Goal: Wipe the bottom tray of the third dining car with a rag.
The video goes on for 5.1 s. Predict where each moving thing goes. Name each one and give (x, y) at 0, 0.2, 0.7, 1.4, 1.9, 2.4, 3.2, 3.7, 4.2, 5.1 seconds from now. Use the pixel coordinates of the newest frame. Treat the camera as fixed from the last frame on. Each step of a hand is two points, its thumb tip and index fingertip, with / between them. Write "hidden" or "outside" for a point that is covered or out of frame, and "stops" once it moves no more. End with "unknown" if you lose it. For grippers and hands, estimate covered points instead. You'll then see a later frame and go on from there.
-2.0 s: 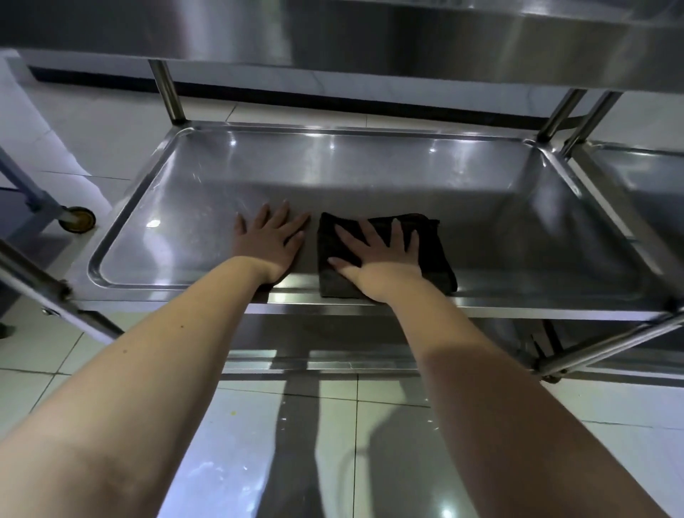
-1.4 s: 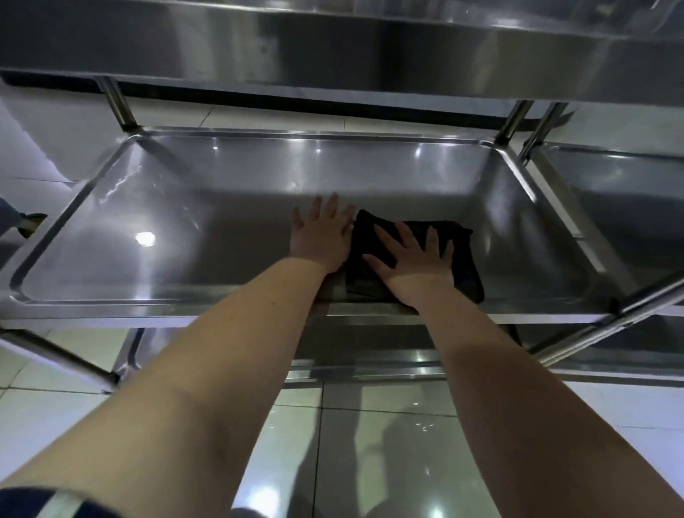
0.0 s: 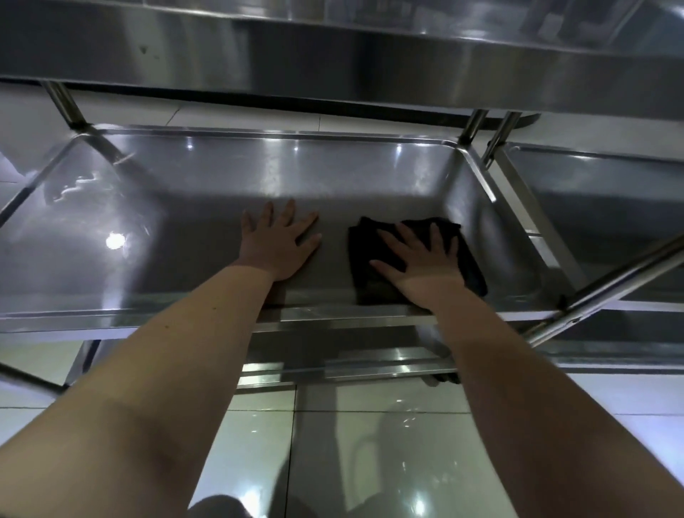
dark folded rag: (415, 262) (474, 262) (471, 249) (497, 269) (381, 268) (432, 269) (277, 265) (273, 267) (180, 266) (82, 277)
left hand: (318, 235)/(314, 209) (323, 233)/(319, 208) (393, 238)/(393, 213) (378, 234)/(382, 213) (302, 241)/(303, 214) (296, 235)/(303, 213) (322, 266)/(304, 228) (326, 276)/(316, 236) (242, 269)/(229, 228) (126, 280)/(119, 237)
right hand: (375, 262)/(382, 230) (434, 259)/(444, 232) (432, 246)/(439, 217) (458, 267)/(460, 233) (335, 272)/(343, 236) (384, 265)/(399, 235) (350, 262)/(357, 237) (339, 274)/(349, 239) (330, 273)/(346, 239) (195, 251)/(212, 225)

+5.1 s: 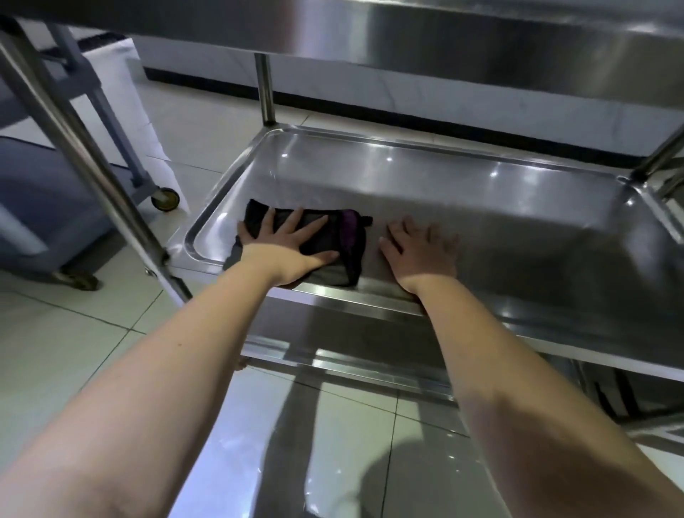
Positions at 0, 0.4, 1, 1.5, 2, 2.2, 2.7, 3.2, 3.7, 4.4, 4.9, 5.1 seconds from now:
dark folded rag: (298, 245) (263, 220) (257, 234) (260, 218) (247, 233) (262, 213) (251, 241) (249, 232) (317, 263) (447, 422) (486, 366) (506, 325)
left hand: (336, 254)/(324, 216) (301, 223)/(291, 190) (294, 243)/(282, 209) (311, 216)/(295, 184) (297, 244)/(286, 202) (314, 219)/(301, 183) (302, 249)/(291, 214) (246, 267)/(243, 251) (288, 243)/(298, 231) (418, 399)/(414, 391) (471, 331)/(466, 327) (487, 317)/(481, 313)
right hand: (383, 240)/(393, 220) (366, 248)/(374, 219) (339, 239)/(356, 214) (326, 241)/(337, 214) (324, 242)/(334, 214) (327, 240)/(337, 214) (335, 234)/(340, 217) (272, 263)/(273, 256) (339, 230)/(333, 229) (464, 416)/(472, 415) (514, 349)/(521, 339) (531, 323)/(536, 317)

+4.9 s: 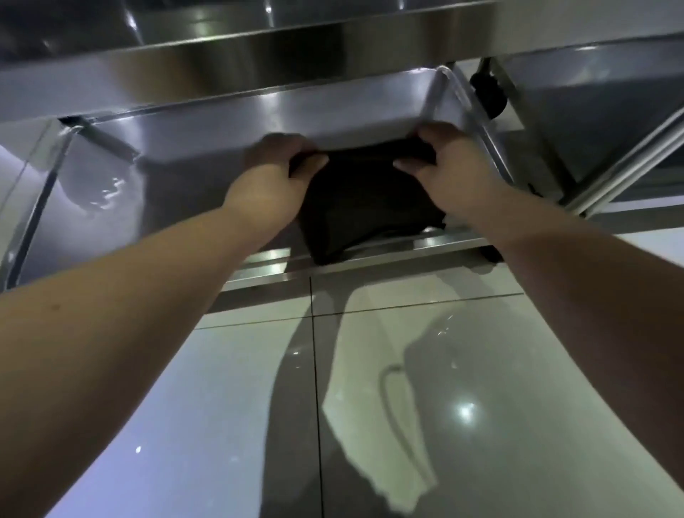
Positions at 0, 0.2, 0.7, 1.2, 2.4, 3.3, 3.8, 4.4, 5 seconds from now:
dark folded rag: (367, 199) (378, 127) (382, 207) (454, 185) (461, 175) (346, 213) (343, 215) (280, 221) (242, 229)
left hand: (319, 147)/(318, 149) (337, 117)/(335, 121) (287, 195)/(278, 173) (291, 203)/(285, 177) (291, 205)/(280, 178) (277, 199)/(273, 178) (390, 208)/(366, 175) (320, 225)/(298, 188) (281, 226)/(256, 190)
right hand: (395, 155)/(406, 141) (412, 109)/(419, 100) (362, 199)/(370, 172) (403, 177)/(426, 151) (417, 176)/(435, 150) (296, 227)/(312, 188) (397, 199)/(398, 172) (376, 214)/(381, 180) (308, 206)/(312, 178)

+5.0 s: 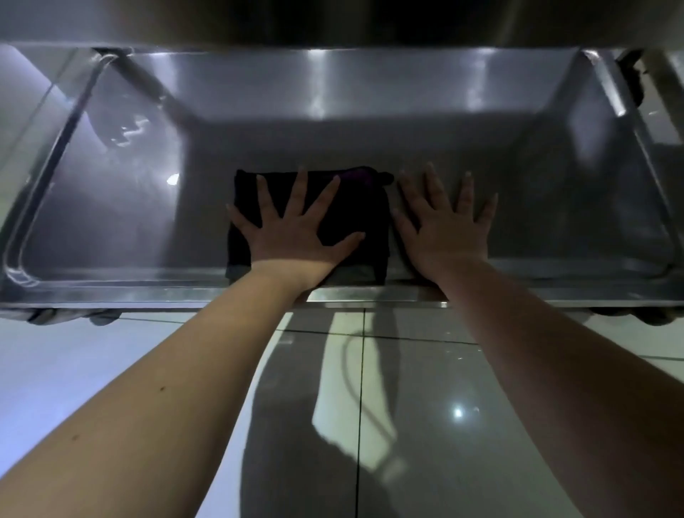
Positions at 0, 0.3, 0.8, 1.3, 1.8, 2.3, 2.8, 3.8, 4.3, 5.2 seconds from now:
dark folded rag: (309, 225) (305, 165) (283, 216) (230, 231) (192, 236) (131, 241) (135, 185) (82, 239) (108, 187) (124, 236)
left hand: (361, 232)/(332, 176) (353, 168)/(330, 121) (334, 223)/(311, 170) (279, 245)/(262, 188) (238, 248)/(220, 190) (178, 247)/(157, 191) (177, 191)/(164, 143) (127, 253)/(110, 195) (150, 197)/(137, 150) (174, 244)/(159, 191)
right hand: (395, 209)/(405, 171) (381, 218)/(396, 173) (380, 221)/(397, 174) (376, 218)/(393, 173) (271, 204)/(284, 167) (229, 217)/(244, 175) (221, 226)/(233, 179) (216, 229)/(230, 181) (218, 226)/(234, 179) (367, 232)/(367, 193)

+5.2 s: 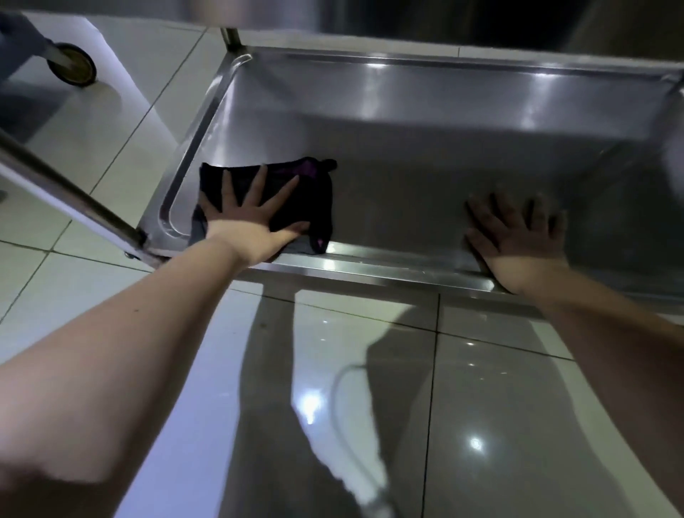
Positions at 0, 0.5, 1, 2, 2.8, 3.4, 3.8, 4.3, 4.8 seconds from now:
dark folded rag: (264, 209) (319, 209) (380, 216) (572, 237) (674, 253) (553, 243) (561, 240) (575, 252) outside
left hand: (306, 220)/(292, 175) (356, 225)/(341, 177) (428, 234)/(414, 189) (435, 209)/(433, 180) (436, 212)/(441, 181) (440, 209)/(434, 187) (533, 288)/(534, 252) (523, 249)/(537, 239) (666, 330)/(587, 310)
right hand: (466, 232)/(468, 197) (468, 230)/(472, 196) (555, 232)/(564, 199) (520, 234)/(527, 195) (628, 248)/(647, 214) (514, 230)/(521, 195) (579, 295)/(576, 269) (651, 256)/(625, 238) outside

